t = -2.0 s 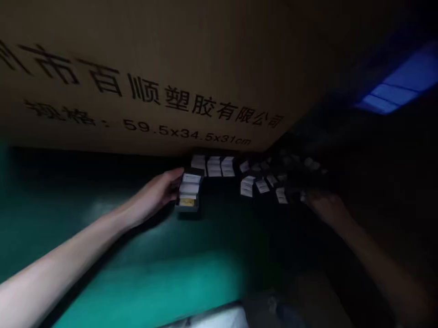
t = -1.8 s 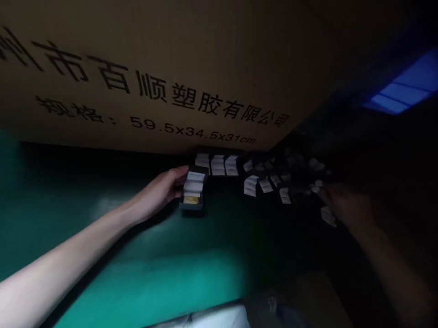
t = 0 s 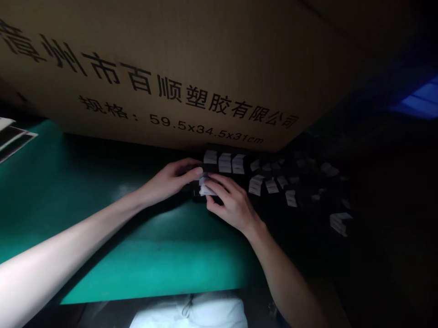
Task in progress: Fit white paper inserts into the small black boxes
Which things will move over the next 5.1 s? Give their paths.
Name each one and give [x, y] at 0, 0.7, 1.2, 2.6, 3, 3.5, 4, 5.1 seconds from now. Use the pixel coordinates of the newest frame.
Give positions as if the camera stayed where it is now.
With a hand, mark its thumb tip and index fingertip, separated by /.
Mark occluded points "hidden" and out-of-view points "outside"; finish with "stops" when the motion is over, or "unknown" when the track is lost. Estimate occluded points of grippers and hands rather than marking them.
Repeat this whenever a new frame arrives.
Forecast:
small black hinged box: [203, 183] [204, 181] [205, 179] [208, 182] [207, 183] [205, 179] stops
left hand: [206, 169]/[206, 168] [204, 188]/[211, 170] [203, 187]/[208, 163] [206, 197]/[212, 170] [206, 197]/[211, 169] [205, 183]/[210, 164] [201, 187]/[206, 160] [203, 196]/[210, 162]
right hand: [211, 193]/[200, 185] [210, 197]/[201, 188] [211, 193]/[200, 188] [204, 193]/[208, 184] [204, 193]/[210, 189] [207, 190]/[208, 187] [210, 190]/[204, 187] [203, 195]/[199, 191]

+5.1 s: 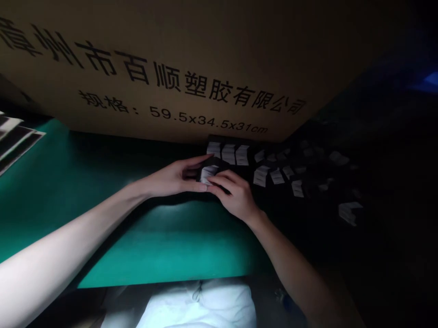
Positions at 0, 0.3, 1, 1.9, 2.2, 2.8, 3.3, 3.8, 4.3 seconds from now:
left hand: [207, 188]/[213, 154] [205, 179]/[205, 148] [207, 183]/[208, 150] [206, 185]/[209, 152] [206, 185]/[210, 151] [206, 183]/[211, 151] [207, 175]/[210, 151] [208, 177]/[214, 154] [208, 174]/[216, 156]
right hand: [206, 186]/[203, 183] [217, 175]/[215, 176] [211, 180]/[213, 177] [214, 183]/[209, 181] [212, 184]/[209, 184] [212, 185]/[210, 186] [217, 173]/[220, 182] [209, 182]/[211, 194] [210, 178]/[210, 186]

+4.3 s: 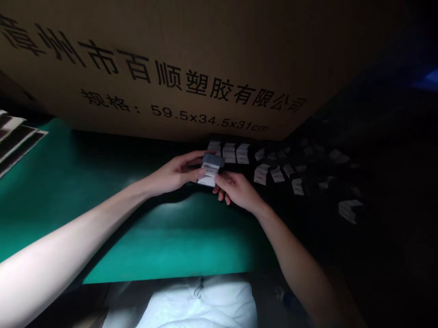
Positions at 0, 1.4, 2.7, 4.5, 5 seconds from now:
small black hinged box: [210, 170] [211, 177] [241, 212] hidden hidden
white ridged insert: [207, 179] [208, 184] [241, 220] hidden hidden
small black hinged box: hidden hidden hidden [209, 193] [174, 156]
left hand: [209, 172]/[216, 155] [210, 175]/[216, 162] [216, 182]/[214, 188] [212, 190]/[221, 175] [178, 133]/[192, 144]
right hand: [211, 176]/[211, 184] [212, 177]/[212, 186] [238, 224]/[239, 220] [204, 218]/[195, 200] unknown

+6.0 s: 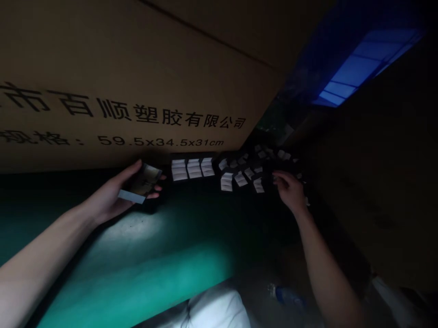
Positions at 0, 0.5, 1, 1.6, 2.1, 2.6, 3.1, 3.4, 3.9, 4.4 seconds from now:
small black hinged box: [140, 183] [143, 185] [143, 185] [145, 186] [146, 188] [146, 188] [149, 187] [150, 188] [161, 195] [164, 194]
white ridged insert: hidden [260, 170] [277, 157] [204, 215] stops
thin white paper liner: hidden hidden hidden hidden hidden [281, 173] [229, 170] [155, 189] [156, 196] [160, 191]
left hand: [144, 164]/[157, 170] [146, 165]/[159, 172] [148, 163]/[160, 172] [147, 162]/[161, 174] [150, 166]/[162, 176] [149, 165]/[162, 176] [146, 161]/[164, 173] [137, 157]/[163, 172] [162, 179]/[171, 179] [164, 200]/[170, 179]
right hand: [277, 179]/[271, 175] [263, 177]/[259, 169] [279, 159]/[285, 162] [261, 195]/[259, 193] [278, 181]/[275, 178] [280, 174]/[279, 175] [230, 171]/[230, 170] [155, 192]/[152, 191] [161, 196]/[157, 194] [165, 196]/[158, 193]

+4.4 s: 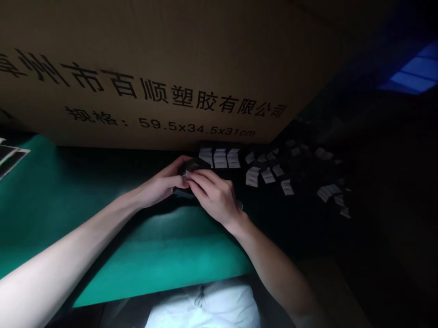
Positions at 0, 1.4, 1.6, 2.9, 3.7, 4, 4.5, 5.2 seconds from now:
small black hinged box: [191, 178] [183, 172] [183, 172] [191, 181] [189, 176] [190, 183] [192, 185] [191, 180]
thin white paper liner: [187, 175] [184, 166] [183, 166] [190, 179] [190, 171] [190, 178] [193, 177] [194, 174]
left hand: [191, 184]/[197, 164] [191, 177]/[193, 158] [190, 178]/[192, 160] [194, 184]/[199, 172] [192, 165]/[197, 161] [196, 171]/[205, 163] [197, 173]/[206, 164] [195, 170]/[201, 163]
right hand: [192, 181]/[185, 176] [203, 175]/[194, 172] [202, 176]/[193, 173] [199, 187]/[187, 173] [201, 180]/[191, 172] [195, 181]/[192, 183] [195, 182]/[194, 184] [192, 185]/[192, 192]

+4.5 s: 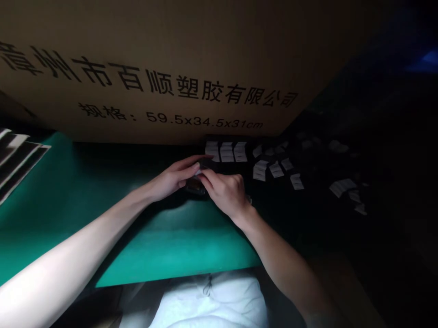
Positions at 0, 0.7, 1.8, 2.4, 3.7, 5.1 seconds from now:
small black hinged box: [198, 178] [197, 173] [198, 171] [198, 170] [187, 167] [192, 165]
white ridged insert: [248, 200] [248, 200] [248, 200] [248, 200] [225, 192] [210, 170]
thin white paper liner: [198, 170] [200, 167] [199, 166] [198, 165] [189, 160] [193, 158]
left hand: [203, 165]/[211, 157] [200, 162]/[207, 156] [199, 159]/[207, 157] [198, 160]/[203, 158] [192, 149]/[193, 153] [192, 150]/[191, 155]
right hand: [201, 175]/[200, 177] [198, 177]/[198, 185] [184, 193]/[188, 180] [186, 192]/[185, 183] [227, 190]/[219, 178] [211, 178]/[209, 157]

